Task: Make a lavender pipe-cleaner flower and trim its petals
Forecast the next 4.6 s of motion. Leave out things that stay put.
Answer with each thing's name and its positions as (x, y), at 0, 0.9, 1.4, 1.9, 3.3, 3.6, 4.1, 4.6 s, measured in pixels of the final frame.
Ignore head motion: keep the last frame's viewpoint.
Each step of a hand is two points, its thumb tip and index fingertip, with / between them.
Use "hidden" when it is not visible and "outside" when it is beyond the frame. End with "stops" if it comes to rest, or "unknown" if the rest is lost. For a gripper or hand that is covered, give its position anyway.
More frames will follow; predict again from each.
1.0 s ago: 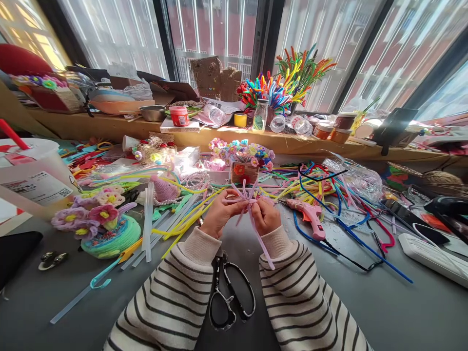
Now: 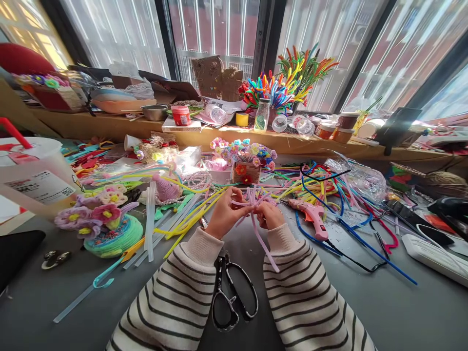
left hand: (254, 208)/(242, 200) (252, 204)/(239, 199) (252, 205)/(239, 198) (251, 204)/(240, 199) (250, 203)/(245, 202) (250, 203)/(242, 199) (248, 202)/(237, 200) (246, 200)/(240, 199)

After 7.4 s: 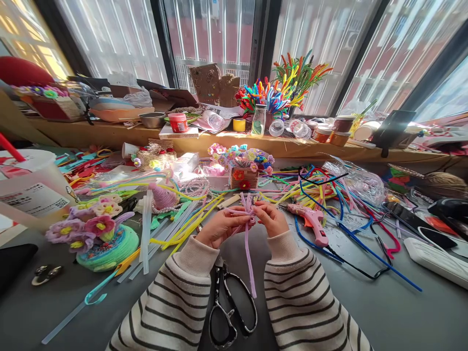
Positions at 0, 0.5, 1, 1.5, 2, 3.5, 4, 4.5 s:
left hand: (251, 219)/(251, 211) (251, 218)/(246, 213) (250, 218)/(247, 213) (249, 217)/(247, 212) (252, 216)/(245, 215) (251, 215)/(248, 211) (249, 216)/(249, 210) (251, 214)/(242, 206)

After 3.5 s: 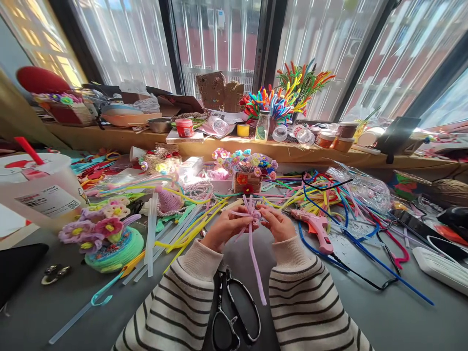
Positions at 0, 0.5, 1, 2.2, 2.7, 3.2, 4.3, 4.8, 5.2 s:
left hand: (255, 220)/(252, 216) (254, 221)/(253, 215) (255, 219)/(247, 210) (260, 230)/(255, 218) (259, 222)/(254, 212) (257, 221)/(249, 213) (254, 219)/(242, 209) (253, 219)/(245, 210) (242, 203)/(249, 203)
right hand: (260, 211)/(257, 209) (261, 218)/(254, 216) (261, 217)/(258, 217) (257, 230)/(261, 232) (260, 216)/(254, 218) (257, 217)/(259, 224) (258, 212)/(259, 225) (260, 210)/(260, 218) (267, 209)/(268, 210)

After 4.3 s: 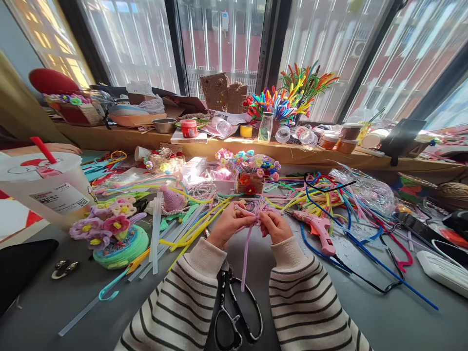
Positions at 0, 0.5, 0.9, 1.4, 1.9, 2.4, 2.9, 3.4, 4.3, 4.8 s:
left hand: (257, 219)/(244, 209) (256, 219)/(248, 210) (245, 203)/(251, 203) (254, 212)/(254, 213) (255, 216)/(253, 217) (259, 224)/(252, 213) (259, 234)/(256, 220) (252, 212)/(246, 209) (256, 215)/(248, 215) (252, 215)/(249, 212)
right hand: (261, 212)/(262, 225) (263, 210)/(262, 218) (270, 209)/(271, 211) (258, 214)/(258, 217) (258, 215)/(258, 218) (260, 217)/(260, 220) (258, 220)/(258, 222) (261, 215)/(263, 215) (258, 214)/(263, 214) (258, 214)/(264, 208)

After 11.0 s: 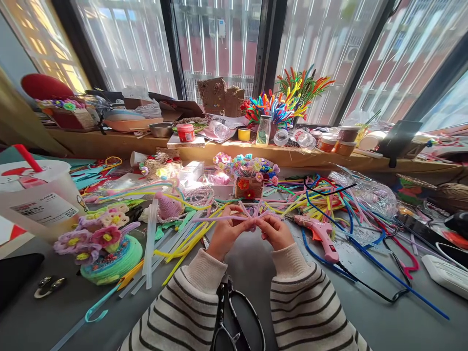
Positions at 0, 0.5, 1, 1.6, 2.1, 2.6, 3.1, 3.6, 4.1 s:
left hand: (254, 219)/(249, 216) (253, 220)/(246, 213) (251, 217)/(240, 210) (255, 221)/(246, 213) (251, 218)/(241, 211) (257, 229)/(246, 220) (247, 216)/(240, 213) (252, 221)/(247, 216) (254, 224)/(251, 215)
right hand: (257, 219)/(257, 224) (257, 223)/(255, 227) (255, 222)/(255, 223) (260, 219)/(262, 220) (257, 221)/(259, 224) (260, 220)/(261, 223) (250, 226)/(250, 218) (264, 217)/(263, 216) (266, 215)/(265, 217)

